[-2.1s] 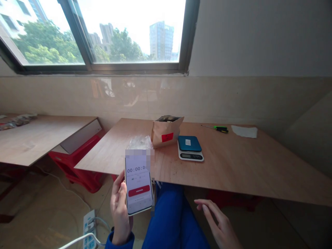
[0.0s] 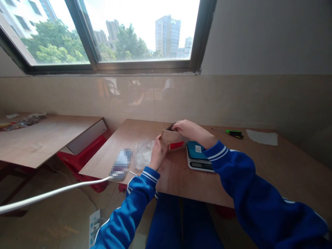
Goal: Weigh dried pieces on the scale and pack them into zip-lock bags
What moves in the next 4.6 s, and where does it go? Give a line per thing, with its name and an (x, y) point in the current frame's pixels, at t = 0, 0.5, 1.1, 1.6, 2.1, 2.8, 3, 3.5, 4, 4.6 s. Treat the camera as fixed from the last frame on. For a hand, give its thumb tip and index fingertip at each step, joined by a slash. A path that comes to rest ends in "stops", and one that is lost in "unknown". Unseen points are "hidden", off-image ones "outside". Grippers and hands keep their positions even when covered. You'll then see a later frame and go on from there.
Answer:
bunch of dried brown slices: hidden hidden (204, 135) (198, 149) (209, 149) (221, 158) (222, 159) (219, 161) (218, 161) (221, 152)
left hand: (168, 144)/(162, 135) (164, 141)/(163, 138) (164, 141)/(162, 137) (164, 144)/(159, 138) (166, 167)/(167, 164) (160, 178)/(161, 175) (161, 178)/(163, 176) (159, 174)/(161, 176) (161, 176)/(163, 180) (161, 176)/(164, 180)

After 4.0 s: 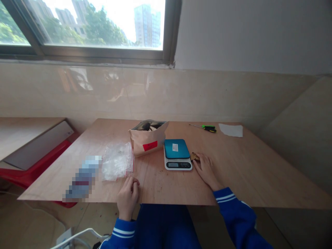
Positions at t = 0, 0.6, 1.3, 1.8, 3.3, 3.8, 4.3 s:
brown paper pouch with red label: (148, 138) (148, 138) (148, 138) (146, 140) (156, 142) (150, 146) (151, 145)
bunch of dried brown slices: (195, 157) (196, 148) (176, 146) (176, 146) (176, 146) hidden hidden
left hand: (135, 182)/(138, 187) (135, 183)/(138, 186) (135, 183)/(138, 186) (136, 183)/(139, 187) (145, 152)/(141, 143) stops
right hand: (195, 161)/(194, 153) (195, 150)/(197, 145) (171, 129)/(166, 128) (151, 132)/(150, 133) (181, 136)/(176, 135) unknown

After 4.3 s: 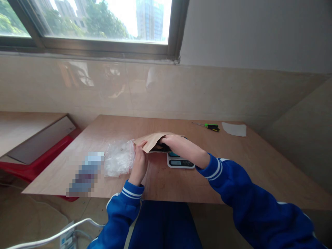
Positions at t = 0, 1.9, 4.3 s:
left hand: (147, 151)/(146, 142) (146, 147)/(145, 138) (141, 137)/(144, 131)

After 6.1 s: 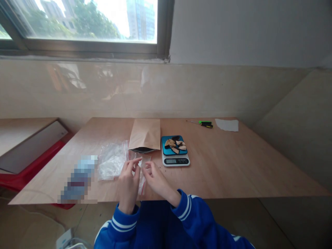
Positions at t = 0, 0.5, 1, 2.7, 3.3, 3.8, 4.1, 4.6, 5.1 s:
bunch of dried brown slices: (175, 145) (175, 145) (175, 145) (174, 145) (175, 145) (161, 147) (168, 142) (173, 143) (171, 139)
clear zip-lock bag with red seal: (139, 176) (139, 174) (150, 154) (155, 161) (159, 163) (161, 163) (159, 163) stops
left hand: (137, 166)/(141, 163) (135, 171)/(137, 178) (147, 171)/(148, 160) (146, 157)/(143, 156) (151, 158)/(148, 159) (153, 156)/(150, 155) (150, 157)/(148, 158) (147, 158)/(144, 157) (149, 157)/(147, 156)
right hand: (143, 170)/(144, 164) (141, 173)/(151, 165) (151, 163)/(159, 154) (175, 150)/(174, 143) (178, 149)/(175, 145) (163, 152)/(158, 144) (170, 140)/(167, 134) (169, 145)/(170, 139) (166, 142)/(165, 133)

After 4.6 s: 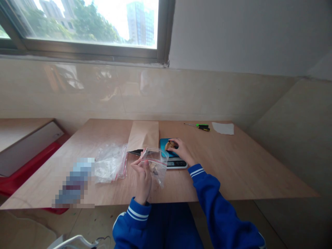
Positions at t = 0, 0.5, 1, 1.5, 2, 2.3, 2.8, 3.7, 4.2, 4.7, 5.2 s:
bunch of dried brown slices: (171, 145) (170, 141) (163, 153) (151, 166) (157, 163) (158, 172) (161, 184) (168, 187) (159, 189) (165, 193) (167, 193)
clear zip-lock bag with red seal: (156, 166) (157, 166) (152, 167) (153, 170) (157, 162) (161, 170) (163, 178) (172, 182) (164, 187) (169, 189) (173, 189)
left hand: (146, 160)/(143, 160) (148, 159)/(146, 158) (142, 162)/(140, 161) (142, 164)/(140, 162) (146, 172)/(147, 164) (148, 168)/(147, 161) (141, 173)/(143, 171) (154, 178)/(157, 174) (140, 172)/(141, 175) (146, 181)/(146, 178) (151, 182)/(150, 180)
right hand: (168, 148)/(169, 141) (165, 144)/(164, 135) (163, 155)/(161, 149) (166, 151)/(162, 144) (168, 163)/(164, 151) (181, 165)/(168, 155) (190, 170)/(176, 164) (191, 176)/(181, 175) (189, 175)/(182, 174) (194, 176)/(189, 174) (197, 181)/(192, 177)

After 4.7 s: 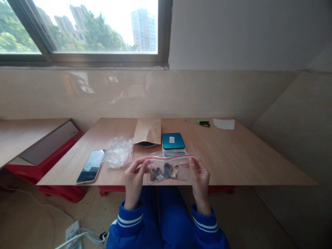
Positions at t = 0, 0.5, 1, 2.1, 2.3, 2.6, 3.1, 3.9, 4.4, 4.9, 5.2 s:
bunch of dried brown slices: (164, 172) (166, 172) (165, 171) (165, 174) (164, 173) (165, 174) (166, 174) (167, 174) (168, 175) (170, 180) (169, 179)
clear zip-lock bag with red seal: (168, 169) (171, 169) (170, 171) (169, 172) (169, 172) (168, 172) (169, 172) (169, 173) (170, 175) (171, 178) (171, 178)
left hand: (149, 160)/(149, 160) (152, 162)/(152, 162) (149, 163)/(149, 163) (153, 164)/(153, 165) (153, 164)/(151, 165) (152, 164)/(151, 165) (155, 165)/(155, 166) (155, 165)/(155, 166) (160, 168)/(158, 168) (161, 171)/(161, 170) (163, 171)/(162, 171)
right hand: (189, 159)/(186, 158) (191, 162)/(188, 161) (194, 162)/(190, 163) (186, 162)/(184, 164) (186, 162)/(184, 164) (186, 163)/(184, 165) (182, 164)/(181, 163) (182, 165)/(180, 162) (180, 165)/(179, 168) (179, 170)/(176, 166) (175, 169)/(175, 169)

